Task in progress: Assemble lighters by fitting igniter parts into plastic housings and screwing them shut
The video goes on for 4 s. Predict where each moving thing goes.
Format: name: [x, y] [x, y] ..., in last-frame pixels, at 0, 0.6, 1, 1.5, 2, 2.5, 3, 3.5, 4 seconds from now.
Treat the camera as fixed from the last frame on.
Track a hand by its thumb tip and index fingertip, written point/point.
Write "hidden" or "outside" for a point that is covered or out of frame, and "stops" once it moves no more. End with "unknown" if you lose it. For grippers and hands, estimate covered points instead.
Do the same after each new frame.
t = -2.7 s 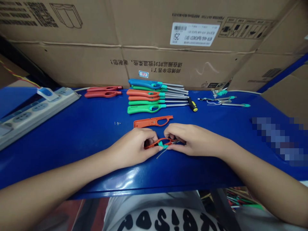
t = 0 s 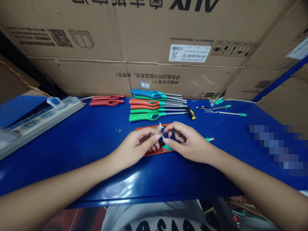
small clear gas tank with valve: [158, 131] [155, 132] [157, 132] [156, 137] [154, 136] [153, 137] stops
left hand: [162, 137]/[161, 144] [158, 132]/[151, 144] [158, 134]/[154, 138] [162, 139]/[161, 141] [162, 138]/[162, 137] [161, 140]/[162, 136] [161, 140]/[162, 137] [162, 141]/[164, 137] [163, 140]/[165, 139]
right hand: [164, 143]/[163, 137] [163, 144]/[167, 144] [163, 144]/[164, 143] [163, 138]/[165, 137] [165, 137]/[167, 139] stops

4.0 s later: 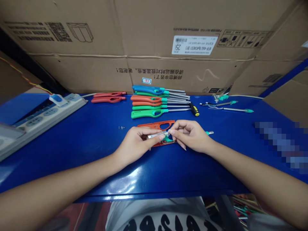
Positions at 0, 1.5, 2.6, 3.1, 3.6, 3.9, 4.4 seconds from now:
small clear gas tank with valve: [157, 135] [158, 136] [153, 142] [157, 142] stops
left hand: [166, 137]/[168, 136] [166, 138]/[168, 136] [156, 145]/[156, 144] [158, 144]/[160, 144] [157, 144]/[160, 145] [156, 144]/[159, 145] [160, 146]/[166, 145]
right hand: [168, 132]/[172, 135] [167, 132]/[172, 135] [169, 124]/[172, 129] [167, 138]/[163, 139] [171, 150]/[159, 149] [174, 145]/[166, 142] [172, 145]/[173, 142]

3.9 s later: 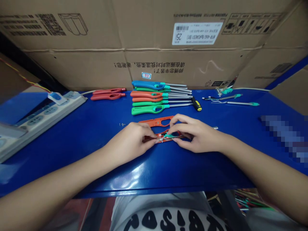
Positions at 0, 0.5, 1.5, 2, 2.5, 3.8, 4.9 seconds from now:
orange housing cover half: [156, 122] [156, 122] [156, 122] [156, 122] [156, 122] [156, 122] [163, 116]
left hand: [158, 140]/[161, 141] [162, 142]/[168, 141] [159, 137]/[163, 138] [160, 141]/[172, 140] [160, 142]/[173, 140] [160, 143]/[176, 141] [161, 135]/[168, 126]
right hand: [176, 141]/[168, 138] [174, 141]/[174, 138] [177, 135]/[174, 137] [180, 137]/[175, 137] [181, 139]/[177, 141] [182, 135]/[180, 139] [179, 118]/[181, 117]

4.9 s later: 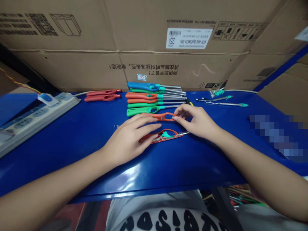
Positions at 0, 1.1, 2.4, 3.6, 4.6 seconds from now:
orange housing cover half: [158, 117] [149, 121] [150, 123] [150, 123] [158, 126]
left hand: [156, 136]/[163, 127] [149, 128]/[146, 124] [157, 141]/[168, 139] [149, 126]/[148, 122] [152, 128]/[155, 123]
right hand: [174, 119]/[175, 118] [178, 135]/[177, 134] [179, 135]/[179, 141] [176, 120]/[168, 114] [169, 131]/[164, 116]

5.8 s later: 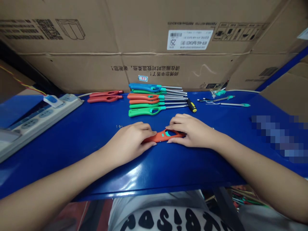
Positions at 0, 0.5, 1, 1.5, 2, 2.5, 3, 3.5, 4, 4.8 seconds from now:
orange lighter body with teal trigger and metal tube: [163, 137] [163, 135] [164, 123] [165, 131] [162, 132] [162, 133] [159, 127] [158, 126] [158, 128] [162, 135]
orange housing cover half: [161, 135] [162, 132] [162, 121] [162, 130] [160, 131] [160, 131] [157, 125] [156, 125] [157, 127] [159, 134]
left hand: [155, 142]/[156, 138] [158, 139]/[156, 136] [156, 129]/[155, 124] [159, 138]/[159, 125] [159, 139]/[158, 134] [159, 138]/[157, 135] [154, 131]/[151, 130] [154, 131]/[152, 129] [156, 133]/[153, 132] [159, 140]/[159, 131]
right hand: [168, 143]/[165, 131] [170, 136]/[173, 134] [176, 125]/[174, 121] [174, 127]/[179, 135] [173, 132]/[166, 132] [172, 135]/[171, 134] [177, 127]/[173, 117] [175, 124]/[172, 121] [175, 127]/[171, 126] [178, 133]/[179, 132]

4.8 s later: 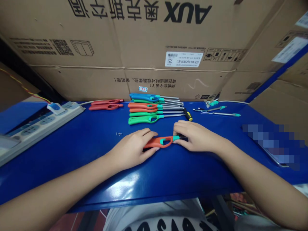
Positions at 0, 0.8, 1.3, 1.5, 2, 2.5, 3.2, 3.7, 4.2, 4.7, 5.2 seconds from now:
orange lighter body with teal trigger and metal tube: [160, 142] [165, 143] [171, 147] [168, 151] [164, 154] [166, 152] [172, 148] [173, 148] [173, 148] [172, 148] [170, 148]
orange housing cover half: [157, 142] [162, 141] [169, 147] [167, 151] [163, 153] [165, 151] [170, 148] [172, 148] [172, 148] [171, 147] [169, 147]
black and yellow screwdriver: [188, 115] [192, 114] [191, 103] [150, 126] [140, 127] [143, 122] [186, 105] [187, 109] [188, 110] [177, 122] [176, 115]
small silver screw: [120, 134] [120, 134] [120, 134] [120, 134] [120, 135] [123, 132] [151, 127] [155, 139] [157, 140] [164, 156] [161, 149]
left hand: [157, 147]/[158, 139] [151, 146]/[156, 139] [155, 156]/[162, 147] [160, 162]/[162, 154] [160, 163]/[161, 155] [160, 163]/[162, 153] [164, 156]/[165, 141] [160, 143]/[160, 138] [159, 141]/[160, 142] [166, 158]/[166, 159] [164, 152]/[165, 150]
right hand: [175, 140]/[176, 139] [188, 117]/[188, 112] [188, 103]/[186, 102] [152, 126]/[150, 122] [142, 127]/[141, 124] [145, 121]/[144, 118] [195, 90]/[185, 103] [193, 94]/[186, 105] [192, 94]/[186, 106] [166, 130]/[169, 104] [167, 129]/[171, 97]

